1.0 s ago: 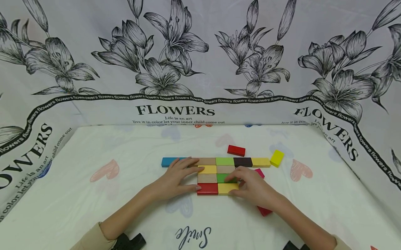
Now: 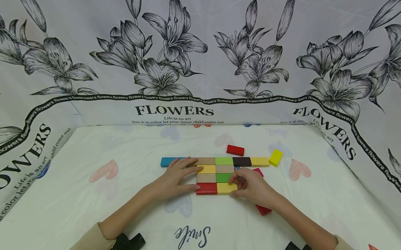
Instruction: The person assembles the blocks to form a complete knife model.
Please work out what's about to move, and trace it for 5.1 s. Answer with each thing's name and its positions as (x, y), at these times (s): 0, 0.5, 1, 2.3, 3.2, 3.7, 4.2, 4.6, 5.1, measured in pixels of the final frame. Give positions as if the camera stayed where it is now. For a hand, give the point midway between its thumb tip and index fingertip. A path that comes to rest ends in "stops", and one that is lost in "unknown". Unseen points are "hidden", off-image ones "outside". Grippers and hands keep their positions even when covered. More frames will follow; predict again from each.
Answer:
red rectangular block: (236, 150) (236, 150) (236, 150) (235, 150) (240, 160) (244, 172) (249, 174) stops
right hand: (226, 191) (227, 190) (239, 172) (230, 150) (236, 162) (240, 175) (245, 176) stops

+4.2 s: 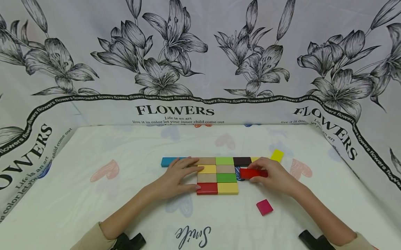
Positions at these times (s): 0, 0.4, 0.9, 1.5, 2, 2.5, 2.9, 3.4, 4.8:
right hand: (246, 176) (244, 178) (246, 176) (244, 174) (243, 173) (243, 172) (242, 172) (242, 171) (272, 159)

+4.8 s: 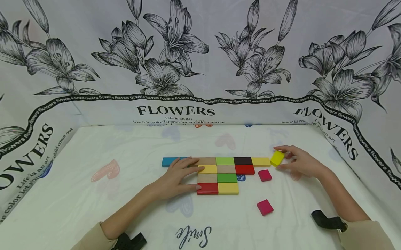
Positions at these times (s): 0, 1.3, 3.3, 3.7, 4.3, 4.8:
bright yellow rectangular block: (277, 158) (275, 163) (247, 177) stops
right hand: (273, 159) (276, 166) (247, 180) (247, 181) (252, 178) (262, 177)

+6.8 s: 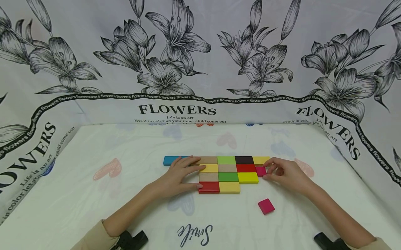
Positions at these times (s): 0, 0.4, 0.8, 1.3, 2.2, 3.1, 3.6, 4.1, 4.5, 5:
magenta square block: (266, 206) (266, 206) (266, 206) (266, 206) (266, 206) (266, 213) (255, 197) (248, 191) (246, 189) (245, 188)
right hand: (261, 174) (261, 172) (261, 172) (260, 172) (262, 192) (265, 212) (256, 200) (248, 194) (246, 193) (246, 191)

